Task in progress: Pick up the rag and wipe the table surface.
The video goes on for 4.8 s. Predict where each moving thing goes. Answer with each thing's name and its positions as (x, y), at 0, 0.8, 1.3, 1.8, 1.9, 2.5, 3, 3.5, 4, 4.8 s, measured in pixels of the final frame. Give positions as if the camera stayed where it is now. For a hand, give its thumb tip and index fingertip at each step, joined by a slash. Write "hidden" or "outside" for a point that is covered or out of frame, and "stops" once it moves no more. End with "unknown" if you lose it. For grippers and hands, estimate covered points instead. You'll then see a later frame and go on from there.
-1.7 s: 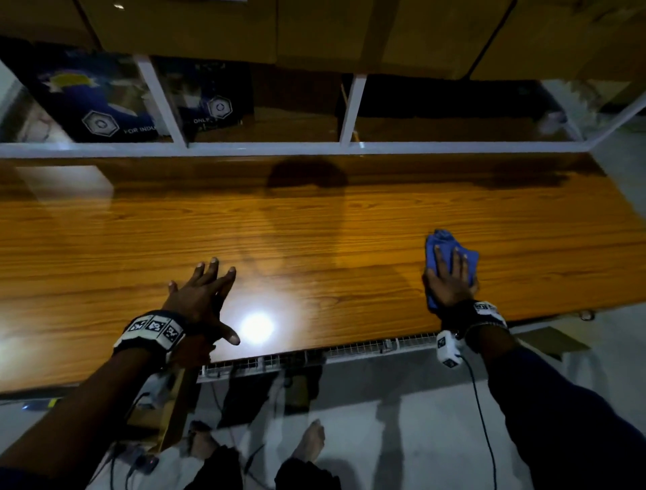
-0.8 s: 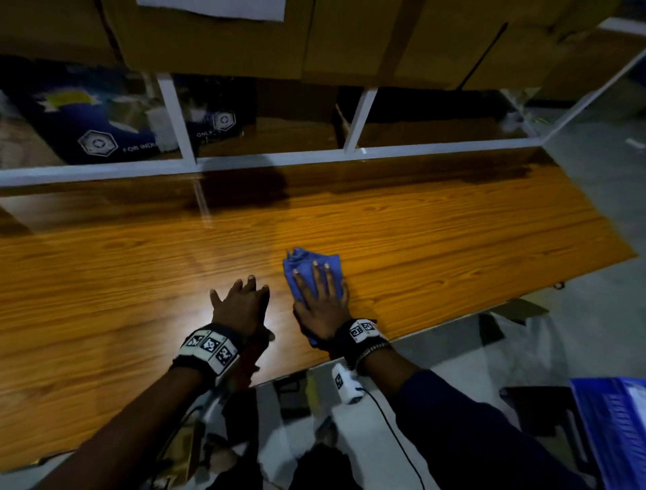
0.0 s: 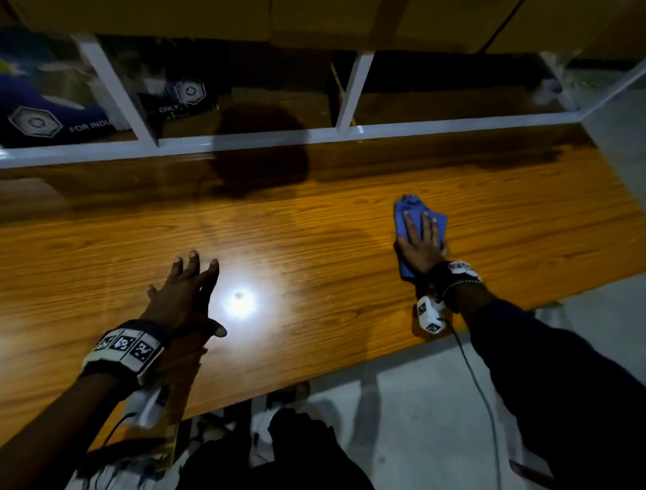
blue rag: (418, 231) (322, 240) (244, 258) (368, 207) (386, 200) (352, 193) (249, 208) (284, 175) (389, 155) (351, 175)
left hand: (228, 336)/(214, 261) (225, 337)/(213, 260) (195, 295)/(185, 263) (202, 296)/(188, 223) (202, 293)/(189, 222) (200, 294)/(189, 221) (197, 284)/(185, 221) (211, 271)/(203, 215) (287, 252)/(271, 203) (313, 247)/(291, 200)
right hand: (397, 237)/(406, 215) (298, 252)/(309, 228) (224, 279)/(229, 246) (344, 215)/(357, 194) (362, 205)/(376, 186) (328, 199)/(344, 179) (223, 224)/(232, 192) (261, 188)/(273, 166) (360, 165)/(376, 150) (328, 182)/(334, 161)

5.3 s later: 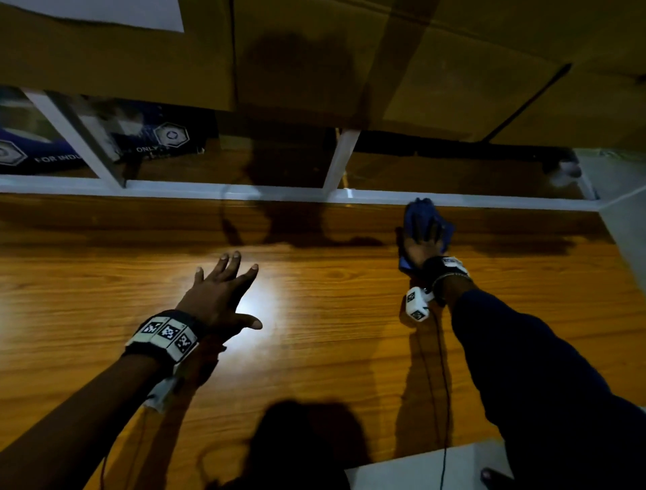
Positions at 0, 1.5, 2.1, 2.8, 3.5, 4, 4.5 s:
blue rag: (425, 230) (335, 279) (415, 292) (245, 328) (403, 314) (413, 323) (264, 367)
left hand: (263, 325)/(255, 264) (223, 364)/(222, 279) (226, 362)/(220, 280) (201, 394)/(205, 314) (206, 385)/(209, 314) (205, 369)/(206, 311) (202, 392)/(201, 331)
right hand: (396, 230)/(412, 221) (307, 285)/(322, 258) (387, 292)/(407, 273) (215, 354)/(235, 320) (377, 316)/(391, 293) (389, 324)/(406, 302) (231, 388)/(255, 345)

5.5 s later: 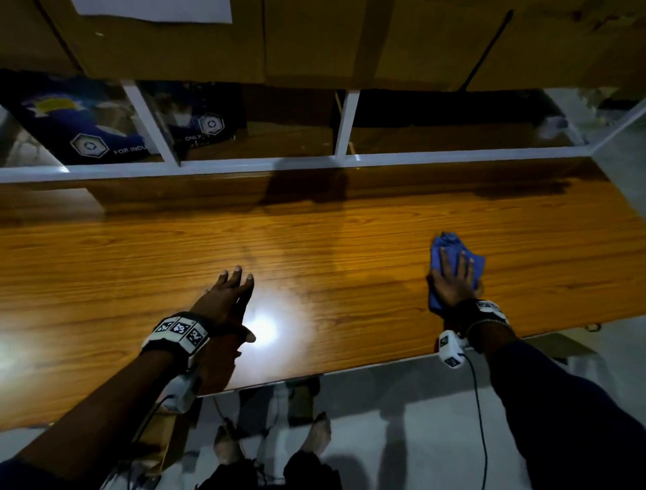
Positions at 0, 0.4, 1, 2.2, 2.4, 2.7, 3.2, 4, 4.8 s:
blue rag: (454, 267) (416, 281) (285, 321) (381, 314) (314, 329) (282, 350) (382, 338) (550, 307) (521, 293)
left hand: (255, 342)/(249, 276) (255, 342)/(250, 274) (239, 371)/(240, 295) (244, 365)/(241, 295) (242, 366)/(240, 295) (239, 368)/(237, 307) (302, 352)/(286, 305) (384, 347)/(363, 283) (387, 348)/(364, 284)
right hand: (430, 270)/(443, 252) (393, 285)/(407, 264) (262, 342)/(272, 314) (358, 322)/(372, 295) (290, 346)/(304, 319) (260, 371)/(272, 335) (357, 350)/(369, 319) (525, 312)/(537, 289) (494, 300)/(508, 279)

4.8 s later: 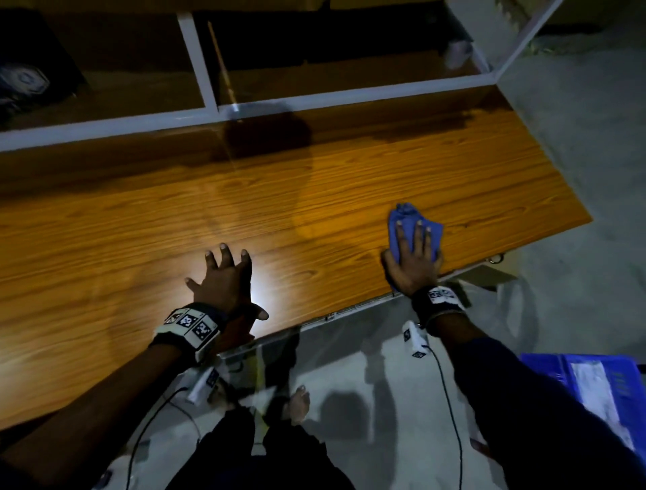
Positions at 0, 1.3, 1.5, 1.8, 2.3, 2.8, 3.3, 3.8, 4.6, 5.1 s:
blue rag: (414, 238) (425, 213) (448, 199) (451, 195) (368, 209) (257, 242) (309, 212) (407, 171) (367, 167) (259, 181)
left hand: (270, 320)/(246, 254) (265, 292)/(245, 227) (264, 294)/(244, 228) (263, 295)/(245, 230) (265, 294)/(246, 229) (235, 292)/(228, 255) (242, 259)/(220, 208) (248, 253)/(226, 202) (248, 244)/(219, 195) (217, 230)/(208, 194)
right hand: (387, 250)/(404, 226) (404, 219)/(412, 199) (429, 202)/(436, 184) (432, 197)/(441, 182) (350, 215)/(359, 192) (236, 260)/(245, 237) (291, 220)/(298, 201) (388, 179)/(394, 160) (348, 172)/(357, 154) (241, 194)/(249, 169)

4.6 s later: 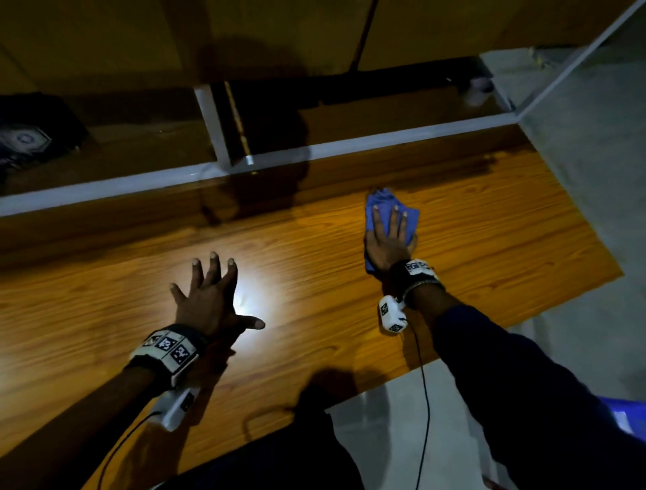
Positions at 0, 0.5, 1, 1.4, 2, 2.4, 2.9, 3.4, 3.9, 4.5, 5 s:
blue rag: (390, 224) (276, 244) (265, 225) (326, 186) (413, 167) (442, 163) (385, 191) (402, 184) (474, 158) (472, 160) (401, 202)
left hand: (267, 325)/(234, 262) (233, 305)/(222, 262) (224, 307)/(199, 248) (239, 294)/(219, 239) (294, 283)/(270, 233) (293, 286)/(269, 235) (293, 286)/(270, 235) (370, 263)/(349, 217) (389, 269)/(358, 217) (391, 271)/(359, 219) (379, 272)/(358, 216)
right hand: (369, 229)/(378, 209) (257, 258)/(265, 230) (246, 239)/(252, 211) (308, 196)/(315, 173) (394, 180)/(407, 170) (422, 191)/(424, 168) (366, 197)/(373, 183) (384, 194)/(388, 172) (459, 170)/(464, 161) (453, 168)/(459, 152) (384, 211)/(387, 186)

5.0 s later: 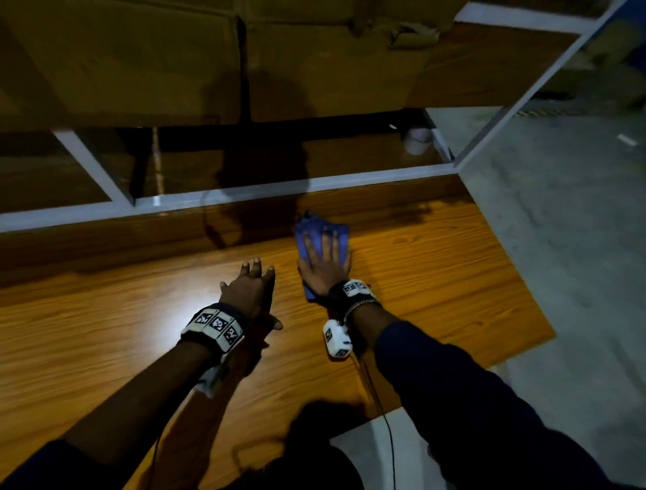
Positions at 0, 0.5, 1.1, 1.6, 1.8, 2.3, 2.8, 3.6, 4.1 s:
blue rag: (322, 251) (372, 250) (426, 237) (347, 270) (318, 294) (312, 305) (426, 277) (372, 309) (324, 342)
left hand: (281, 331)/(270, 266) (270, 329)/(262, 272) (269, 330)/(259, 273) (268, 332)/(261, 273) (268, 330)/(261, 273) (267, 329)/(261, 285) (296, 361)/(270, 291) (291, 374)/(273, 299) (281, 416)/(265, 339)
right hand: (302, 260)/(309, 234) (349, 258)/(358, 235) (404, 240)/(417, 224) (324, 281)/(336, 255) (293, 303)/(308, 274) (290, 322)/(298, 288) (402, 285)/(413, 262) (347, 317)/(360, 290) (302, 362)/(310, 321)

